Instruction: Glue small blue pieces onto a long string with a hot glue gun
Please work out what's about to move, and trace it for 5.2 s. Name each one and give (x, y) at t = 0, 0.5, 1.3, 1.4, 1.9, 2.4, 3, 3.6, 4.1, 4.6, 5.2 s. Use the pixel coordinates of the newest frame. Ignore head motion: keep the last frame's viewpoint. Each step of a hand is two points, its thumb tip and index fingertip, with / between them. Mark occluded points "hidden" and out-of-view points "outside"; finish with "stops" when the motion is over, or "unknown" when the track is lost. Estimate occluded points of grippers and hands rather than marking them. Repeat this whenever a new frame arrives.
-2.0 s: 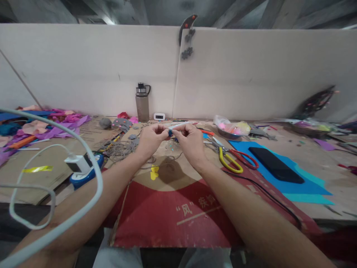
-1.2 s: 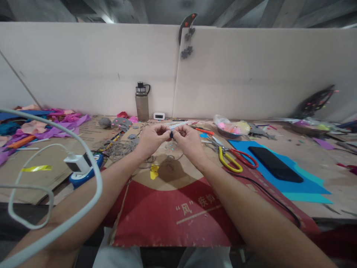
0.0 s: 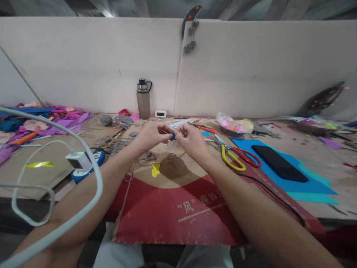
small blue flower piece: (172, 136) (173, 137) (171, 129) (171, 130) (172, 132) (171, 136) (155, 121) (131, 113) (151, 117) (156, 118) (156, 119)
long twine string: (149, 157) (149, 157) (149, 157) (150, 157) (150, 158) (148, 160) (143, 156) stops
left hand: (175, 136)/(174, 134) (174, 135)/(174, 135) (170, 128)/(170, 129) (171, 128)/(170, 129) (173, 128)/(172, 130) (170, 134)/(170, 135) (152, 118)/(149, 120) (128, 112)/(123, 114) (149, 115)/(146, 117) (153, 114)/(153, 118) (154, 116)/(153, 121)
right hand: (176, 133)/(176, 135) (176, 134)/(176, 135) (176, 132)/(176, 134) (176, 132)/(176, 134) (177, 132)/(178, 136) (173, 138)/(175, 142) (166, 143)/(165, 149) (168, 143)/(166, 148) (186, 138)/(189, 143) (190, 144)/(190, 145) unknown

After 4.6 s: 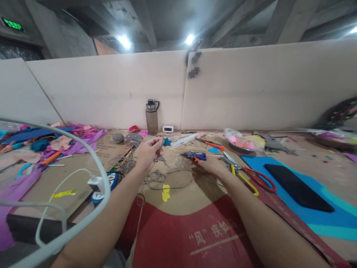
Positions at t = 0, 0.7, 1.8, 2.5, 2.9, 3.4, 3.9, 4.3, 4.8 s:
blue hot glue gun: (195, 156) hidden (186, 147) (185, 147) (185, 146) (187, 146) (187, 146) (186, 147) (189, 152)

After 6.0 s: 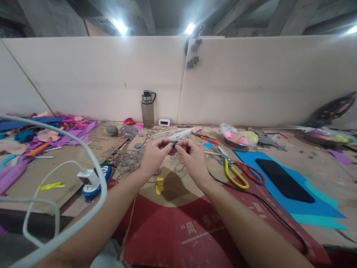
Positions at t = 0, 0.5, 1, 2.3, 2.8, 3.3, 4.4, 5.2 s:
small blue flower piece: (175, 144) (176, 147) (176, 145) (177, 149) (177, 149) (175, 149) (177, 151) (175, 152)
left hand: (175, 143)/(175, 143) (176, 146)/(176, 145) (176, 144)/(175, 145) (177, 148)/(177, 149) (179, 146)/(177, 147) (176, 146)/(173, 147) (176, 150)/(177, 149) (174, 151)/(175, 151)
right hand: (177, 145)/(177, 146) (180, 145)/(179, 147) (179, 147)/(179, 149) (180, 147)/(180, 146) (180, 147)/(180, 148) (179, 148)/(179, 148) (181, 150)/(182, 152) (179, 150)/(179, 147)

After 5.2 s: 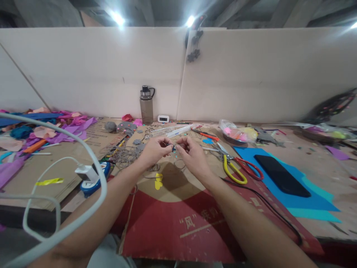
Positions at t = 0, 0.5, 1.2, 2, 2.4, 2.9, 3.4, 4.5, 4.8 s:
small blue flower piece: (174, 148) (170, 146) (154, 135) (141, 125) (151, 129) (156, 134) (155, 133) (159, 131) (159, 131)
long twine string: (153, 169) (153, 168) (151, 166) (145, 167) (150, 167) (150, 167) (148, 167) stops
blue hot glue gun: hidden hidden hidden (189, 148) (188, 146) (189, 146) (190, 130) (179, 135) (178, 135)
left hand: (173, 147)/(174, 147) (170, 142)/(169, 143) (154, 131)/(151, 133) (139, 122)/(136, 125) (150, 126)/(147, 128) (155, 131)/(153, 133) (153, 129)/(152, 132) (158, 130)/(158, 130) (159, 130)/(158, 130)
right hand: (178, 146)/(178, 143) (178, 147)/(178, 146) (178, 146)/(179, 151) (179, 176)/(176, 181) (190, 150)/(195, 148) (192, 151)/(193, 152) (187, 142)/(186, 135) (180, 147)/(178, 143) (180, 147)/(177, 145)

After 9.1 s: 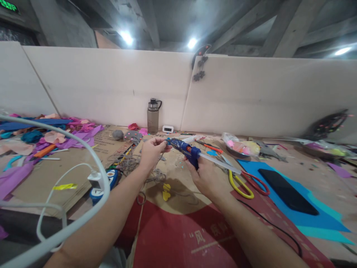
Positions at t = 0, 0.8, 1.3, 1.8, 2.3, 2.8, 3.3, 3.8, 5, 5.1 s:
small blue flower piece: (168, 141) (169, 142) (170, 142) (171, 142) (175, 145) (176, 145) (178, 147) stops
blue hot glue gun: (186, 149) (188, 148) (189, 148) (191, 155) (182, 159) (182, 159) (182, 159) (182, 159) hidden hidden
left hand: (169, 141)/(166, 142) (169, 140)/(166, 142) (170, 141)/(167, 142) (168, 143)/(167, 142) (172, 147)/(173, 145) (176, 145)/(175, 143) (178, 146)/(178, 144) stops
right hand: (188, 160)/(188, 153) (189, 160)/(188, 152) (189, 160)/(188, 155) (194, 158)/(198, 162) (170, 154)/(179, 148) (181, 146)/(180, 147) (185, 144)/(183, 150) (182, 148)/(182, 148) (182, 150)/(181, 151) (182, 150)/(181, 151)

